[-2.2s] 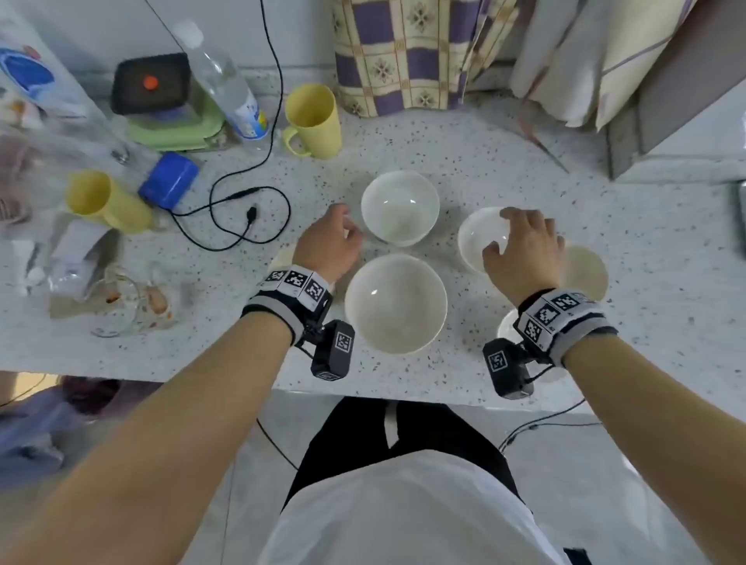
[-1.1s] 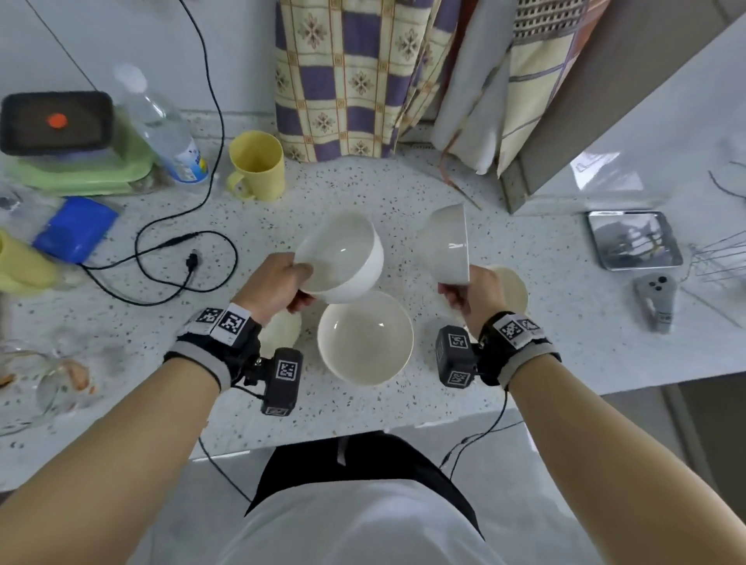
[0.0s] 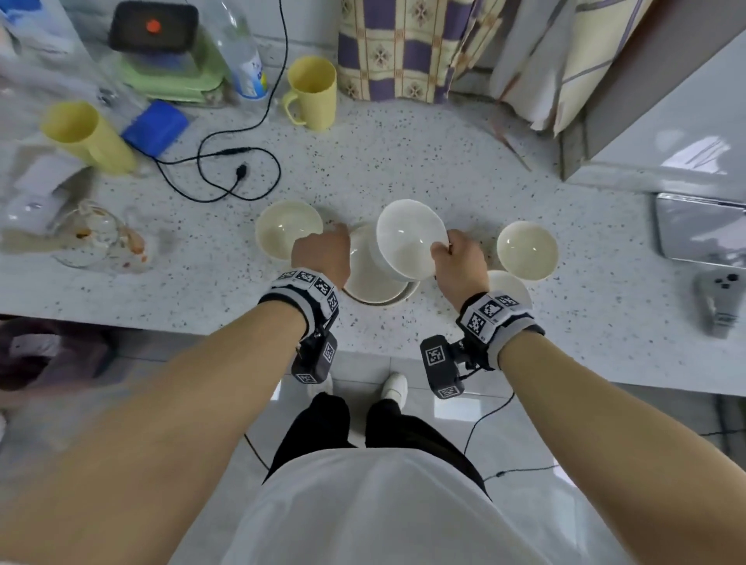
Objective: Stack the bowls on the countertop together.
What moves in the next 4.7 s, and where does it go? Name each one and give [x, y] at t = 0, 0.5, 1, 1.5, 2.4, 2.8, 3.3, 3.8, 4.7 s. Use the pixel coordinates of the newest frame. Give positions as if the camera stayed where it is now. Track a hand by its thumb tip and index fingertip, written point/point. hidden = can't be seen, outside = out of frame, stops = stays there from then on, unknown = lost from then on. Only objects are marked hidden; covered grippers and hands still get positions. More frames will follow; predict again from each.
white bowl: [409, 239] [374, 261] stops
small white bowl: [506, 294] [506, 294] [498, 296] [491, 298] [371, 252] [375, 259] stops
small cream bowl: [288, 231] [288, 231] [287, 230] [301, 215] [300, 212] [374, 242] [376, 251] stops
small cream bowl: [527, 250] [527, 250] [527, 250] [527, 250] [527, 250] [527, 250] [527, 250] [521, 242] [371, 230]
left hand: [334, 251]/[335, 233] [308, 270]/[304, 272] [282, 243]/[274, 281] [278, 245]/[284, 233] [269, 233]/[282, 228] [338, 231]/[340, 222] [340, 239]/[341, 226] [370, 267]/[344, 219] [372, 295]/[360, 241]
right hand: [440, 246]/[438, 253] [409, 255]/[414, 248] [484, 266]/[498, 263] [512, 320]/[515, 314] [404, 248]/[409, 237] [427, 220]/[411, 248] [411, 251]/[404, 244] [480, 257]/[524, 223] [384, 266]/[383, 265]

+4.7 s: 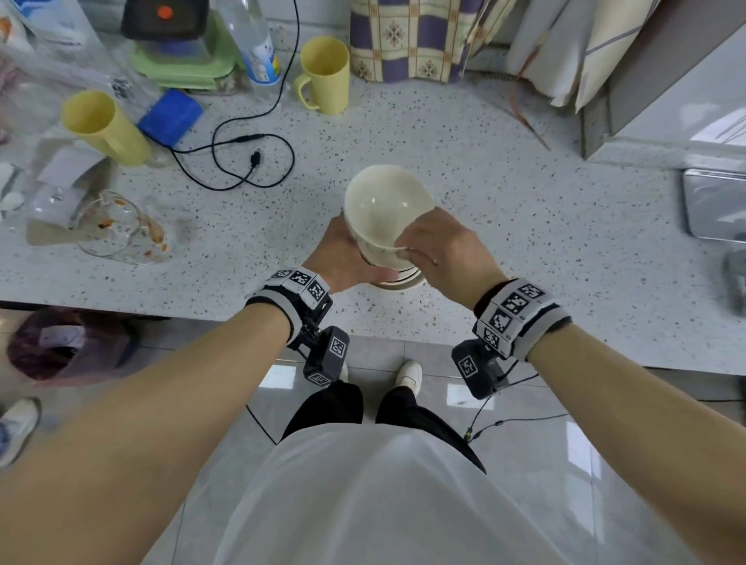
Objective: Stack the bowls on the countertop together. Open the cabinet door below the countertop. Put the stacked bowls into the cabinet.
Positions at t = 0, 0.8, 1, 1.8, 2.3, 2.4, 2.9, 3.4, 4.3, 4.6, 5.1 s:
small cream bowl: [389, 212] [395, 229] [395, 229] [395, 241] [395, 241] [395, 241] [395, 241] [395, 241] [395, 241] [395, 241] [398, 222]
gray-brown cabinet door: hidden hidden hidden [426, 339] [426, 339] [426, 339] [398, 342] [429, 407] [462, 463] stops
left hand: [391, 278]/[379, 224] [394, 280]/[375, 206] [397, 283]/[370, 207] [257, 354]/[259, 316] [227, 360]/[242, 321] [233, 359]/[243, 319] [246, 350]/[253, 320] [249, 362]/[247, 319] [282, 382]/[280, 333] [341, 337]/[319, 265] [389, 280]/[370, 226]
right hand: [404, 248]/[403, 247] [406, 266]/[405, 259] [418, 259]/[422, 224] [397, 347]/[385, 341] [308, 359]/[304, 354] [308, 348]/[307, 344] [296, 357]/[309, 369] [354, 471]/[359, 484] [408, 491]/[404, 484] [422, 343]/[421, 329] [429, 231]/[413, 234]

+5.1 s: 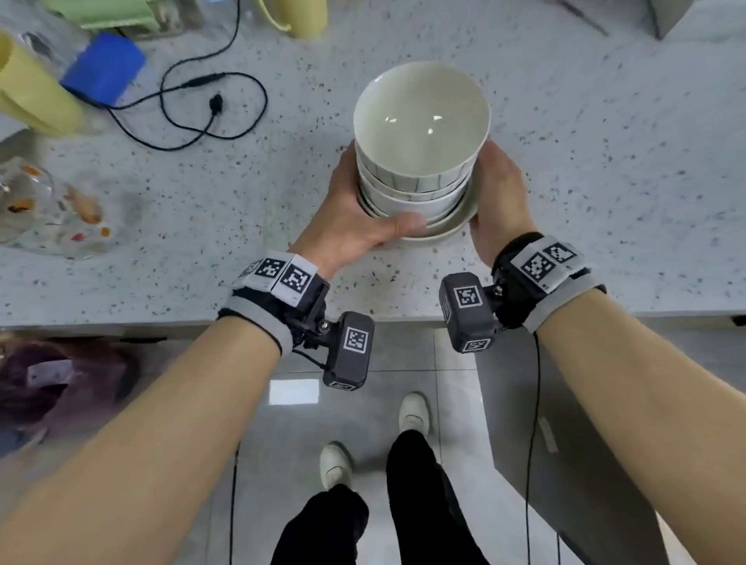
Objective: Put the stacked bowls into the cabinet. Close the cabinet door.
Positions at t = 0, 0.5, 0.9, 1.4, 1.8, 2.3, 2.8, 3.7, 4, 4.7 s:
large white bowl: [422, 215] [455, 306] [453, 514] [426, 365] [422, 305] [421, 294] [419, 310] [419, 310] [419, 310] hidden
medium white bowl: [416, 205] [452, 292] [435, 331] [424, 357] [421, 296] [420, 288] [417, 300] hidden hidden hidden
white bowl: [416, 193] [452, 281] [436, 322] [424, 350] [421, 290] [421, 283] hidden hidden hidden hidden
small white bowl: [417, 175] [455, 265] [437, 312] [426, 343] [423, 283] [421, 279] hidden hidden hidden hidden
small cream bowl: [420, 154] [460, 247] [453, 467] [427, 336] [424, 276] [421, 276] hidden hidden hidden hidden
small cream bowl: [421, 125] [464, 226] [458, 463] [428, 328] [425, 268] [421, 274] hidden hidden hidden hidden
gray-brown cabinet door: [559, 448] [559, 448] [559, 448] [559, 448] [559, 448] [559, 448] [559, 448] [556, 494] [525, 474] [433, 357]
left hand: [418, 222]/[379, 149] [459, 325]/[409, 232] [452, 530]/[404, 413] [426, 373]/[406, 318] [426, 306]/[405, 269] [430, 298]/[403, 262] [417, 355]/[401, 316] [351, 385]/[345, 323] [354, 389]/[347, 319] [332, 373]/[344, 317]
right hand: [468, 140]/[444, 150] [514, 239]/[496, 263] [494, 433]/[479, 453] [450, 328]/[442, 333] [452, 261]/[433, 265] [454, 260]/[446, 258] [477, 339]/[472, 327] [593, 462]/[609, 418] [558, 439]/[562, 400] [468, 336]/[470, 366]

